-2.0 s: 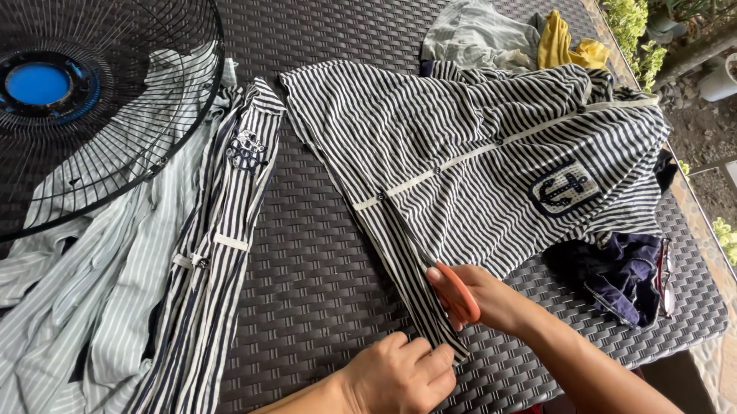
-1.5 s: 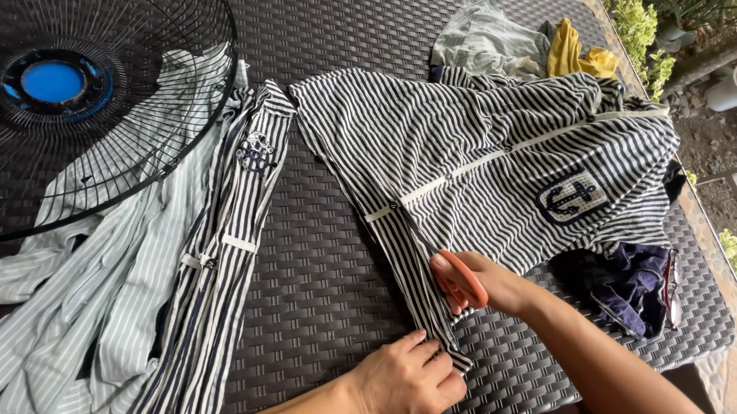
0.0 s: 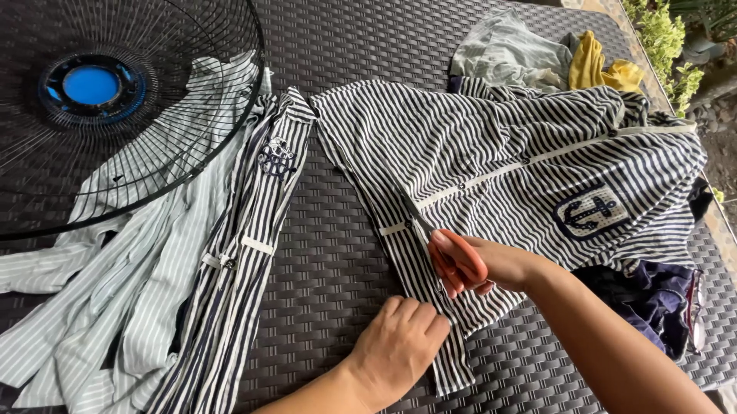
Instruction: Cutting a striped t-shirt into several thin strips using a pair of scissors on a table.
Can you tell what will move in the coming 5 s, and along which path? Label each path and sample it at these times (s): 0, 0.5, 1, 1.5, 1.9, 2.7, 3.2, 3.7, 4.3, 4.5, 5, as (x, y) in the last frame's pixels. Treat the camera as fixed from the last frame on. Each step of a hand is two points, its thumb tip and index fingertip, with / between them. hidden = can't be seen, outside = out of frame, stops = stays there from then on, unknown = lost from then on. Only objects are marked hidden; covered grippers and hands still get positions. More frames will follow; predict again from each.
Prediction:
orange-handled scissors: (435, 236) (429, 233) (420, 218) (409, 197) (395, 171) (372, 142) (348, 120) (377, 97) (303, 70) (330, 54) (540, 256)
striped t-shirt with anchor patch: (512, 178) (512, 178) (512, 178) (512, 178) (512, 178) (512, 178) (512, 178) (512, 178) (512, 178) (512, 178) (530, 173)
striped fabric strip with button: (394, 230) (395, 235) (397, 238) (396, 239) (398, 238) (395, 245) (395, 244) (402, 248) (309, 249) (290, 243) (295, 266)
left hand: (430, 332)/(430, 331) (433, 342)/(431, 343) (438, 347)/(434, 343) (441, 348)/(433, 346) (442, 352)/(433, 343) (444, 351)/(428, 347) (445, 351)/(429, 345) (451, 363)/(440, 348) (331, 405)/(319, 400) (293, 407)/(275, 393) (368, 97)/(366, 101)
right hand: (435, 228)/(437, 269) (428, 230)/(426, 264) (416, 213)/(428, 253) (402, 193)/(417, 234) (390, 163)/(412, 215) (365, 132)/(394, 181) (349, 112)/(375, 164) (373, 97)/(369, 136) (286, 72)/(282, 94) (315, 49)/(301, 82) (529, 285)/(515, 287)

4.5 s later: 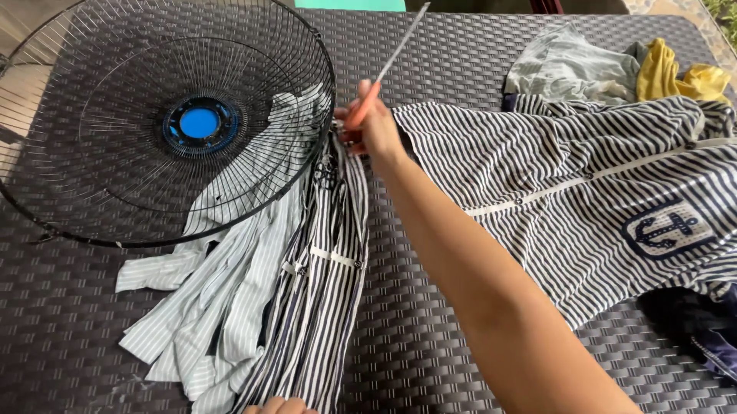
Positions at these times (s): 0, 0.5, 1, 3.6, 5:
orange-handled scissors: (378, 85) (603, 276) (548, 355) (555, 347) (576, 379)
striped t-shirt with anchor patch: (587, 193) (581, 190) (587, 189) (525, 216) (559, 217)
striped fabric strip with button: (343, 260) (371, 258) stops
left hand: outside/(331, 401) (414, 121)/(412, 125) (425, 50)/(425, 39) (471, 121)/(443, 83) (470, 182)/(456, 157)
right hand: (364, 82)/(352, 111) (590, 307)/(576, 309) (538, 353)/(528, 342) (564, 361)/(560, 360) outside/(568, 406)

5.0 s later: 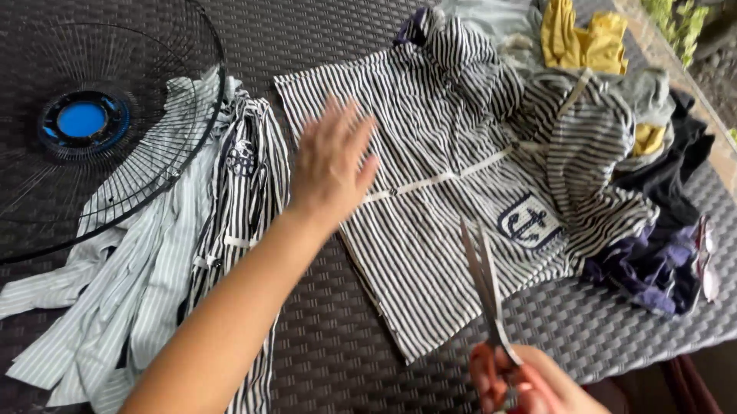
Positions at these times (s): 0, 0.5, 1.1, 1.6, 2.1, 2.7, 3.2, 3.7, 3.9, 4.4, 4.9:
orange-handled scissors: (497, 334) outside (490, 410) outside (482, 396) (471, 377) (462, 357) (452, 328) (450, 325) (437, 303) (420, 275)
left hand: (379, 156)/(363, 131) (418, 369)/(416, 367) (431, 373)/(435, 363) (432, 367)/(433, 359) (432, 382)/(437, 366) (437, 392)/(438, 371) (437, 392)/(432, 381) (439, 398)/(433, 383) (439, 403)/(428, 391) (439, 399)/(434, 384) (435, 401)/(432, 383)
right hand: (520, 383)/(491, 360) outside outside outside outside (462, 390)/outside (454, 368)/(474, 395) (442, 336)/(469, 369) (440, 330)/(466, 364) (428, 304)/(451, 341) (410, 279)/(429, 319)

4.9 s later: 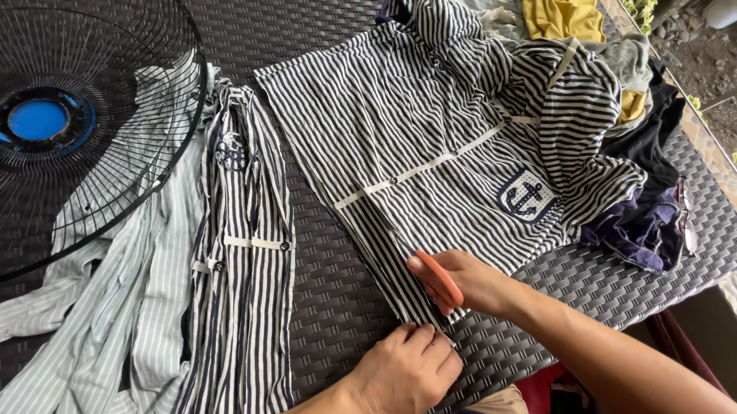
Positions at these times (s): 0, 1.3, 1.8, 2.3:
orange-handled scissors: (419, 255) (380, 220) (369, 199) (348, 179)
right hand: (410, 260)/(431, 297) (373, 215)/(403, 263) (361, 195)/(388, 243) (338, 171)/(371, 216)

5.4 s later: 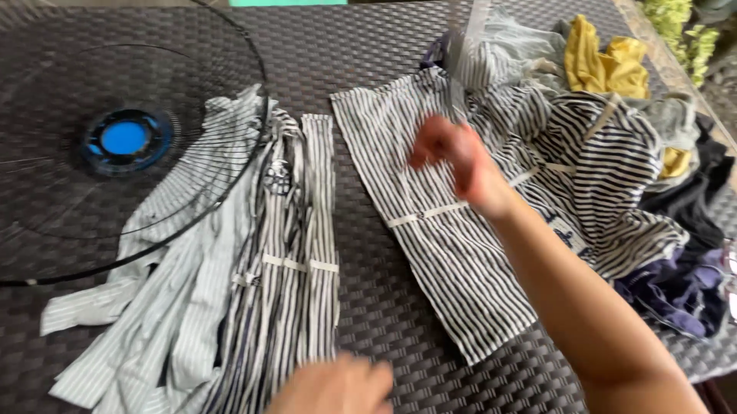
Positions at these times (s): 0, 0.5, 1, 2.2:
orange-handled scissors: (457, 109) (577, 312) outside (560, 403)
left hand: (388, 379)/(370, 361) (421, 200)/(395, 159) (487, 357)/(488, 356) (512, 365)/(511, 354)
right hand: (462, 137)/(425, 155) (604, 353)/(556, 357) outside outside

